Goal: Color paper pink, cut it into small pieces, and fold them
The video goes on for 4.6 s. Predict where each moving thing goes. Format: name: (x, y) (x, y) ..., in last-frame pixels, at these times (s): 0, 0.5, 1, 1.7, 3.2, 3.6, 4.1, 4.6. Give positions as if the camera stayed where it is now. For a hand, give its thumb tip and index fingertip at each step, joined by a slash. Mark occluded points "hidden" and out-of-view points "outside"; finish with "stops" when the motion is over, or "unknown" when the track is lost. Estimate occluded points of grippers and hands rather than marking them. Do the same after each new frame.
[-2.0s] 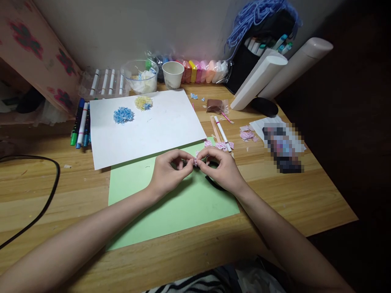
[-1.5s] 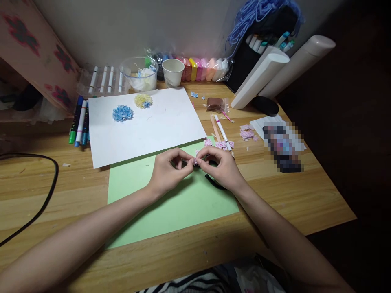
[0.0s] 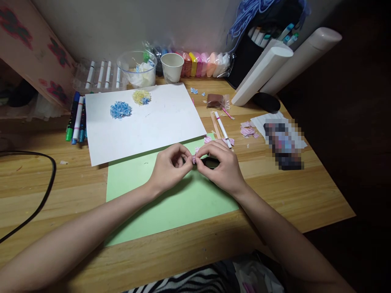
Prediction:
small pink paper piece: (194, 160) (203, 150) (194, 155) hidden hidden hidden hidden hidden
small pink paper piece: hidden hidden hidden (209, 144) (194, 157) (200, 157) (192, 153) (195, 154)
right hand: (197, 158)/(198, 163) (205, 150)/(205, 152) (197, 154)/(198, 154) (210, 145)/(211, 147) (197, 158)/(198, 156) (205, 154)/(202, 156) (201, 157)/(193, 153) (200, 156)/(194, 154)

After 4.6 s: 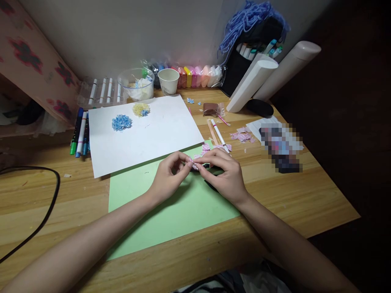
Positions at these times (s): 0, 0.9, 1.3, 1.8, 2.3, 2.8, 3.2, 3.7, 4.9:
right hand: (198, 165)/(193, 163) (197, 163)/(191, 163) (196, 165)/(190, 163) (197, 165)/(191, 162) (198, 165)/(191, 162) (197, 164)/(191, 162) (197, 165)/(191, 163) (196, 165)/(192, 165) (197, 165)/(197, 169)

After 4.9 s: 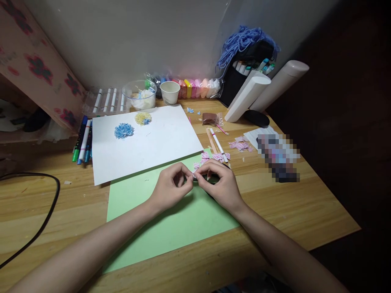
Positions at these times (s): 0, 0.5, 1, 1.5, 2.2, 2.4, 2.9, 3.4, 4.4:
small pink paper piece: (194, 175) (200, 169) (196, 174) (198, 168) (197, 173) (189, 173) (186, 173) (185, 171) (195, 171)
right hand: (197, 174)/(197, 178) (201, 169)/(201, 172) (197, 173)/(197, 176) (200, 167)/(201, 171) (199, 169)/(200, 173) (198, 170)/(199, 175) (196, 170)/(198, 174) (195, 171)/(198, 175) (196, 171)/(196, 170)

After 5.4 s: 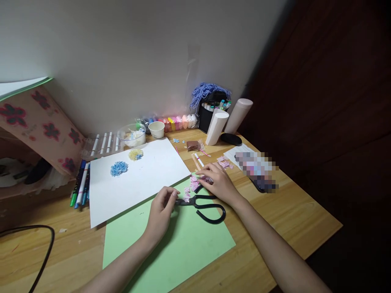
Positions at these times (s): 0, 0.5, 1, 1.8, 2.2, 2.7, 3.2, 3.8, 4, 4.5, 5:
small pink paper piece: hidden (192, 181) (184, 195) (184, 197) (186, 199) (184, 197) (186, 195) hidden hidden hidden hidden
left hand: (176, 191)/(178, 198) (180, 194)/(181, 200) (181, 195)/(182, 199) (181, 195)/(181, 199) (184, 198)/(185, 201) (182, 197)/(186, 202) (178, 195)/(181, 201) (176, 194)/(179, 201) (176, 194)/(179, 200) (180, 195)/(182, 195) (181, 195)/(180, 200)
right hand: (200, 178)/(196, 175) (192, 183)/(192, 185) (186, 193)/(188, 196) (185, 198)/(186, 201) (189, 196)/(187, 199) (187, 198)/(186, 200) (190, 193)/(188, 195) (188, 191)/(188, 193) (188, 193)/(186, 192) (187, 191)/(187, 194) (184, 197)/(184, 199)

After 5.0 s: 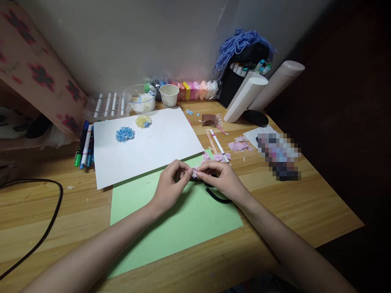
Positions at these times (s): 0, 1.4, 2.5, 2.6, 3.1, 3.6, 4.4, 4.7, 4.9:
small pink paper piece: (194, 173) (196, 173) (197, 174) (196, 173) (204, 167) (245, 137) hidden hidden hidden
small pink paper piece: hidden hidden hidden hidden hidden hidden (212, 159) (202, 168) (203, 165)
left hand: (193, 170)/(190, 175) (196, 177)/(202, 170) (195, 178)/(199, 176) (194, 177)/(197, 178) (185, 165)/(185, 171) (207, 161)/(206, 166) (213, 159)/(212, 166) (205, 167)/(205, 172) (202, 166)/(203, 172)
right hand: (196, 172)/(195, 174) (198, 172)/(200, 172) (198, 174)/(200, 177) (197, 175)/(199, 178) (204, 169)/(207, 171) (247, 138)/(247, 140) (219, 161)/(216, 163) (208, 169)/(204, 170) (209, 165)/(208, 165)

